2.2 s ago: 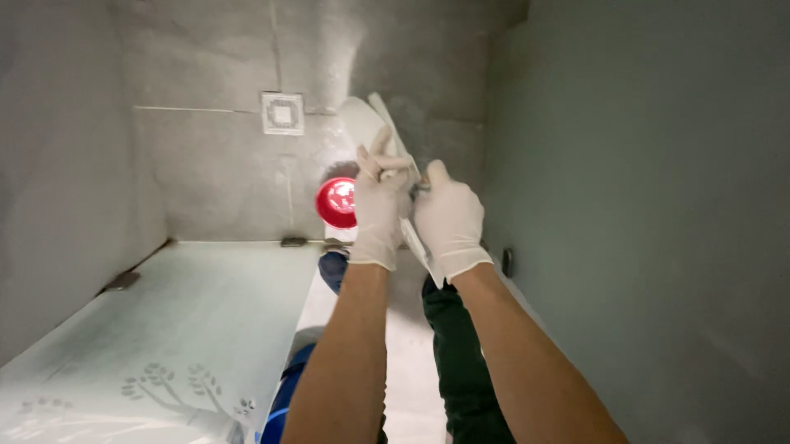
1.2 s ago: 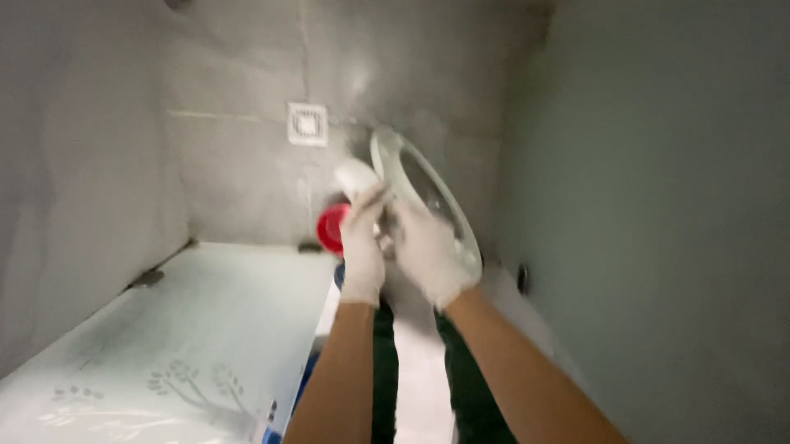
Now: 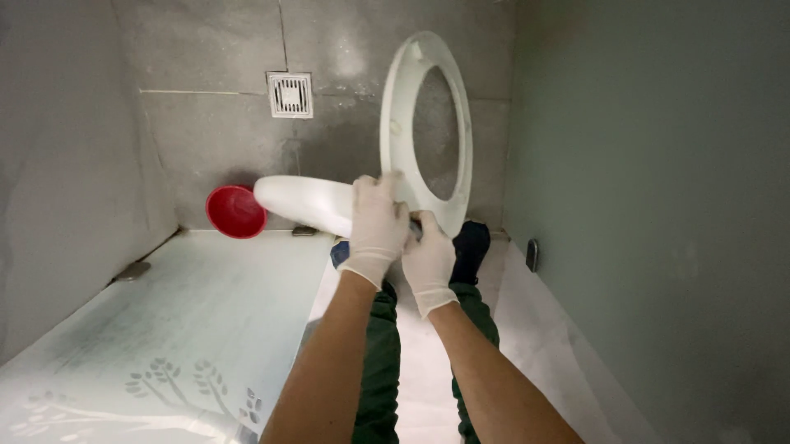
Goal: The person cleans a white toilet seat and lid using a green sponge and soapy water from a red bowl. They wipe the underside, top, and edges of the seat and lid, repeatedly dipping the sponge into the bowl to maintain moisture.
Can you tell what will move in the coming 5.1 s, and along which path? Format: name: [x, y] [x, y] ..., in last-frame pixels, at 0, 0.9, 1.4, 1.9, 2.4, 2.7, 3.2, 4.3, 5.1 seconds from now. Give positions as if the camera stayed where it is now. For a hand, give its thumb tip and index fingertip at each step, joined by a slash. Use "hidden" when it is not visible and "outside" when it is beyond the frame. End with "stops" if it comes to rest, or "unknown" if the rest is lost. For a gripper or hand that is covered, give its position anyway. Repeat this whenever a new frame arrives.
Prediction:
white toilet seat with lid: [389, 173] [413, 151] [426, 174] [409, 158] [407, 172] [411, 174] [411, 176] [408, 176] [408, 187]
green sponge: [415, 227] [408, 249] [398, 237] [363, 226] [388, 227] [400, 237] [418, 228] [449, 199] [468, 224]
left hand: [402, 206]/[397, 174] [352, 197]/[352, 203] [360, 201]/[356, 211] [339, 193]/[344, 207] [347, 207]/[346, 213] [347, 209]/[347, 214] [361, 223]/[357, 222] [354, 217]/[360, 231] [355, 231]/[364, 243]
right hand: [406, 225]/[412, 215] [403, 252]/[407, 240] [399, 254]/[392, 239] [361, 246]/[366, 246] [393, 237]/[389, 230] [412, 242]/[412, 229] [427, 230]/[419, 219] [447, 201]/[448, 193] [445, 253]/[439, 252]

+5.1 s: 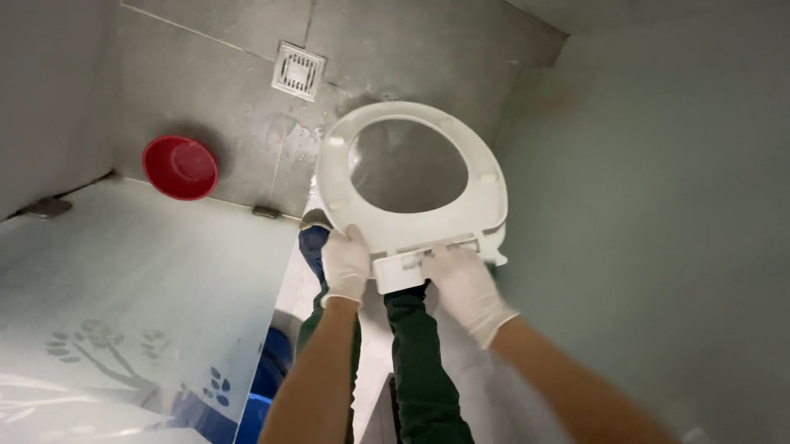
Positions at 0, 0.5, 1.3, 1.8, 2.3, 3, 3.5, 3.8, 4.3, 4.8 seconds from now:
white toilet seat with lid: [411, 195] [409, 202] [418, 196] [413, 217] [413, 209] [419, 205] [417, 199] [411, 202] [411, 204] [417, 204]
green sponge: [474, 241] [480, 257] [479, 259] [517, 273] [469, 243] [475, 245] [415, 284] [466, 272] [412, 287] [435, 280]
left hand: [351, 222]/[351, 236] [350, 230]/[350, 238] [354, 238]/[355, 246] [352, 234]/[316, 218] [412, 270]/[410, 235] [421, 262]/[417, 233] [412, 251]/[422, 229] [398, 257]/[417, 233] [401, 248]/[418, 227] [415, 246]/[425, 228]
right hand: [444, 263]/[439, 261] [474, 261]/[475, 258] [471, 262]/[471, 258] [463, 263]/[459, 258] [464, 253]/[464, 241] [467, 267]/[462, 257] [468, 261]/[452, 242] [494, 271]/[474, 244] [410, 273]/[425, 256] [448, 271]/[435, 264]

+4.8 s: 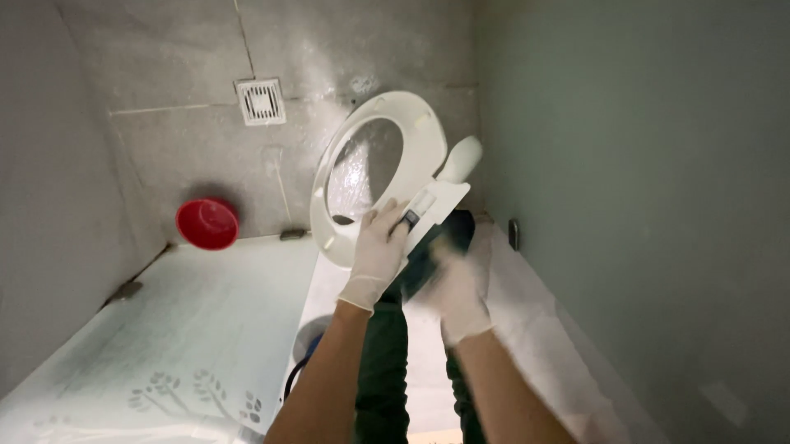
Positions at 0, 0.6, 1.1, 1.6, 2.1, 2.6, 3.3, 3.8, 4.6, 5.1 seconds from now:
white toilet seat with lid: [388, 187] [373, 190] [366, 183] [364, 182] [373, 177] [376, 187] [400, 197] [404, 197] [402, 188] [393, 188]
green sponge: [430, 257] [437, 218] [395, 191] [451, 159] [381, 246] [346, 220] [372, 233] [373, 217] [396, 211] [396, 205]
left hand: [399, 229]/[405, 208] [377, 261]/[360, 216] [388, 247]/[362, 207] [400, 245]/[377, 201] [363, 222]/[347, 196] [302, 214]/[321, 212] [321, 215]/[352, 206] [330, 207]/[358, 207] [332, 186]/[331, 202] [322, 184]/[328, 195]
right hand: [438, 243]/[426, 239] [442, 225]/[440, 202] [395, 197]/[384, 198] [455, 146]/[445, 135] [392, 231]/[376, 221] [321, 242]/[329, 200] [353, 261]/[352, 227] [354, 241]/[355, 208] [368, 215]/[394, 187] [368, 198]/[401, 185]

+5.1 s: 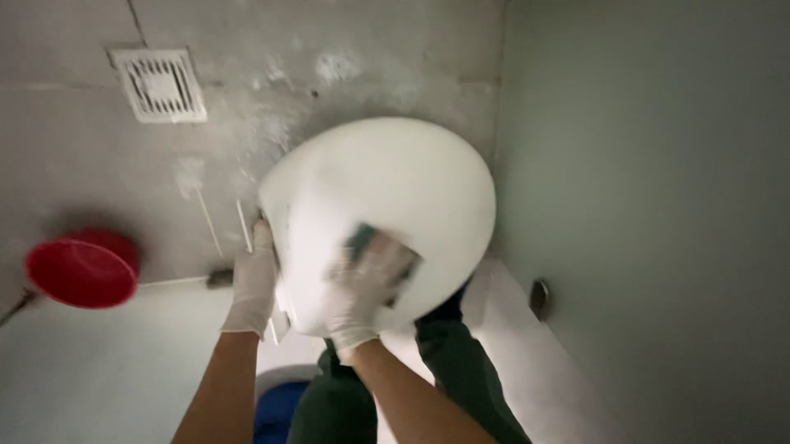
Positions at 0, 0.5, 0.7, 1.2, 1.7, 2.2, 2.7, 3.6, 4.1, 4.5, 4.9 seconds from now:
white toilet seat with lid: [374, 224] [355, 152] [361, 144] [374, 139] [371, 133] [369, 139] [363, 176] [403, 215] [345, 291] [331, 292] [319, 310]
green sponge: [380, 261] [434, 195] [392, 98] [374, 98] [391, 102] [379, 167] [398, 100] [379, 264] [358, 367] [338, 372] [395, 277]
left hand: [266, 219]/[277, 228] [227, 149]/[233, 151] [245, 150]/[243, 163] [259, 143]/[250, 152] [264, 155]/[260, 165] [269, 168]/[251, 166] [256, 184]/[269, 179] [331, 267]/[336, 242] [344, 406]/[308, 364] [291, 369]/[267, 350] [240, 381]/[238, 355]
right hand: [337, 250]/[387, 230] [406, 188]/[441, 167] [357, 113]/[365, 97] [336, 117]/[329, 86] [361, 121]/[358, 63] [355, 190]/[348, 147] [276, 116]/[237, 101] [367, 254]/[333, 208] [348, 349]/[369, 290] [367, 353]/[369, 321] [393, 275]/[394, 259]

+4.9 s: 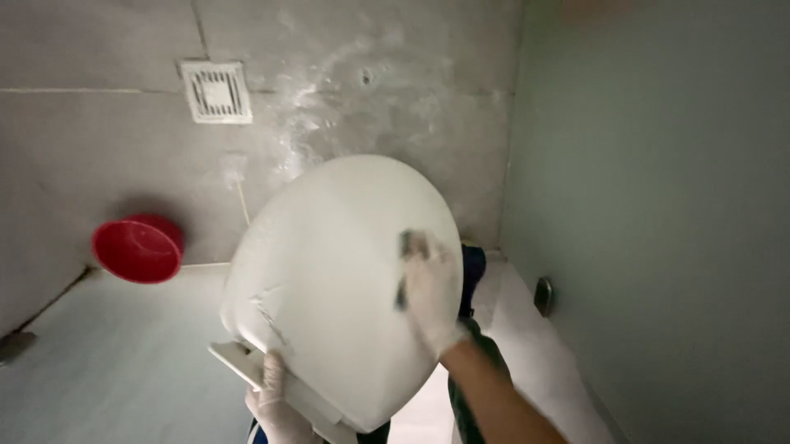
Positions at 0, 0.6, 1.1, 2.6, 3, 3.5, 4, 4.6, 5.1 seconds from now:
white toilet seat with lid: [343, 294] [367, 307] [376, 282] [374, 265] [371, 285] [374, 297] [389, 301] [365, 235] [374, 127]
green sponge: [410, 269] [451, 259] [430, 336] [401, 137] [454, 187] [457, 220] [407, 264] [482, 210] [480, 91]
left hand: [277, 350]/[273, 331] [279, 366]/[305, 327] [288, 362]/[306, 331] [295, 336]/[312, 314] [292, 344]/[311, 329] [300, 350]/[305, 330] [301, 352]/[316, 334] [292, 334]/[298, 314] [353, 253]/[356, 241]
right hand: [408, 266]/[409, 252] [442, 252]/[476, 234] [417, 326]/[454, 292] [387, 137]/[395, 116] [444, 190]/[444, 189] [447, 215]/[455, 196] [413, 247]/[413, 222] [488, 159]/[494, 176] [444, 59]/[464, 49]

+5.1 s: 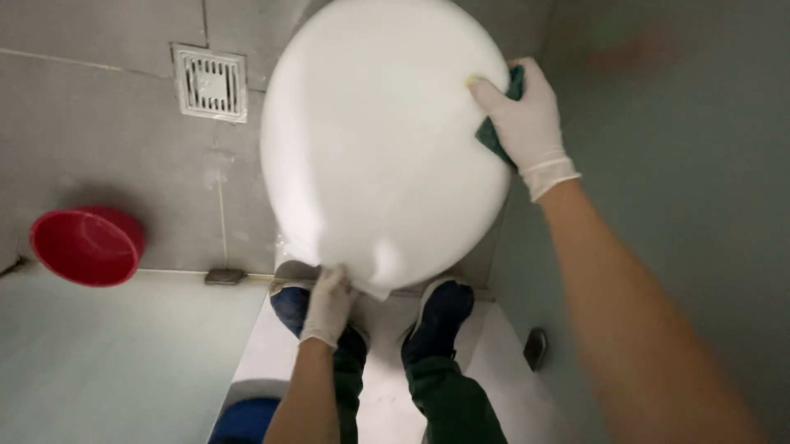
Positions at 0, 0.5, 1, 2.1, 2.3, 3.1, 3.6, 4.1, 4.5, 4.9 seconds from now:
white toilet seat with lid: [385, 142] [353, 182] [353, 209] [401, 230] [403, 228] [412, 236] [422, 243] [377, 229] [359, 230] [366, 224]
green sponge: [501, 121] [427, 146] [426, 128] [407, 171] [445, 165] [358, 202] [481, 172] [346, 266] [463, 210] [355, 220]
left hand: [341, 272]/[345, 259] [292, 100]/[247, 41] [342, 122]/[329, 111] [344, 162]/[351, 160] [344, 182]/[345, 168] [310, 220]/[315, 203] [384, 240]/[383, 235] [374, 291]/[323, 267] [344, 288]/[289, 260] [329, 283]/[292, 240]
right hand: [477, 82]/[495, 76] [386, 165]/[408, 100] [456, 122]/[490, 78] [406, 172]/[415, 142] [439, 164]/[446, 148] [326, 248]/[332, 237] [499, 154]/[502, 160] [356, 213]/[386, 223] [482, 186]/[469, 188] [364, 223]/[383, 206]

